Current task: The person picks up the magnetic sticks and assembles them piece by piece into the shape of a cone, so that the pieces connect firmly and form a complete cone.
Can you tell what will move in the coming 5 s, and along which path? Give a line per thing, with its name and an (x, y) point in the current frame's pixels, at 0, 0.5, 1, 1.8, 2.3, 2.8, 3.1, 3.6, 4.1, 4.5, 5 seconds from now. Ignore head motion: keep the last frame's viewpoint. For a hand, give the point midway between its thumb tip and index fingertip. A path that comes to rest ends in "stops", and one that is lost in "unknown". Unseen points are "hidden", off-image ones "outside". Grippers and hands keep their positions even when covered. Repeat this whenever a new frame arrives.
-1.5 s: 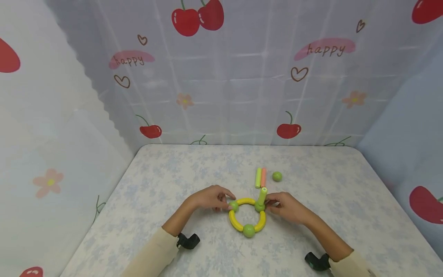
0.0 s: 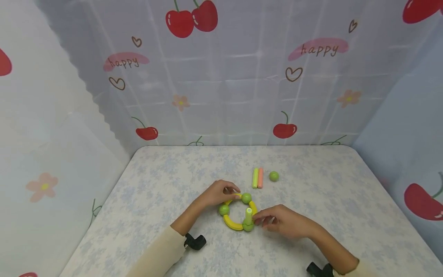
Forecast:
pink magnetic stick: (260, 178) (260, 178) (260, 177) (259, 177) (259, 179) (260, 183) (260, 183) (257, 178) (249, 182) (247, 187) (247, 188)
left hand: (242, 196) (235, 198) stops
right hand: (259, 222) (266, 183) (262, 178) (262, 178) (265, 184) (264, 190) (265, 192) (259, 183) (250, 188) (248, 192) (248, 194)

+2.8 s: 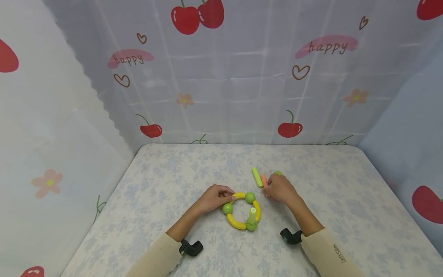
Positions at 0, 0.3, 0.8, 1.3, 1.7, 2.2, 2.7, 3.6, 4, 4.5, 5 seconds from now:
lime green magnetic stick: (252, 215) (252, 215) (252, 215) (252, 215) (252, 215) (252, 215) (252, 215) (240, 215) (229, 209) (224, 205) (225, 205)
pink magnetic stick: (264, 182) (264, 183) (262, 177) (254, 182) (251, 186) (251, 188) (251, 188) (259, 195) (259, 202) (255, 209) (254, 209)
right hand: (268, 190) (269, 192) (264, 183) (255, 187) (252, 192) (253, 194) (254, 196) (262, 203) (264, 212) (261, 218) (261, 219)

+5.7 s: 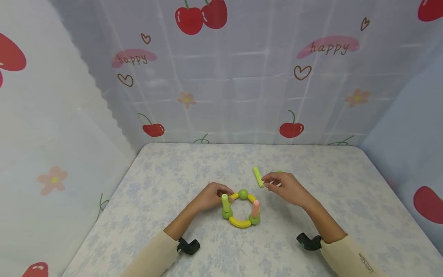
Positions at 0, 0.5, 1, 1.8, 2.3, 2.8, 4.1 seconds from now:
lime green magnetic stick: (258, 177) (258, 177) (258, 176) (258, 178) (259, 183) (259, 183) (248, 178)
right hand: (265, 184) (260, 175) (260, 178) (259, 184) (265, 188) (263, 186) (250, 180)

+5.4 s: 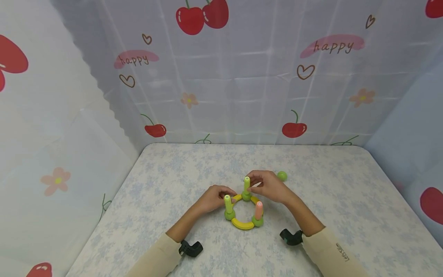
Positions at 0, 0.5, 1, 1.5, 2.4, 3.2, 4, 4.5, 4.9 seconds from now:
green magnetic ball: (282, 176) (282, 176) (282, 176) (282, 176) (279, 177) (266, 173) (254, 172) (249, 175) (249, 175)
left hand: (238, 198) (238, 198) (238, 198) (238, 198) (238, 198) (238, 199) (238, 199) (237, 198) (228, 202)
right hand: (248, 187) (260, 175) (276, 167) (282, 174) (279, 177) (267, 174) (255, 173) (251, 176) (251, 174)

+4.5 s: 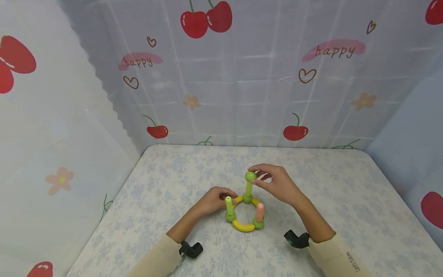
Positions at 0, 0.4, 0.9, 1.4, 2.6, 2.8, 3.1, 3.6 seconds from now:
green magnetic ball: (251, 176) (250, 177) (248, 179) (245, 185) (243, 190) stops
left hand: (238, 199) (229, 203) (234, 206) (238, 204) (239, 201) stops
right hand: (252, 177) (252, 176) (251, 179) (247, 184) (259, 203) (256, 206) (252, 205) (251, 206)

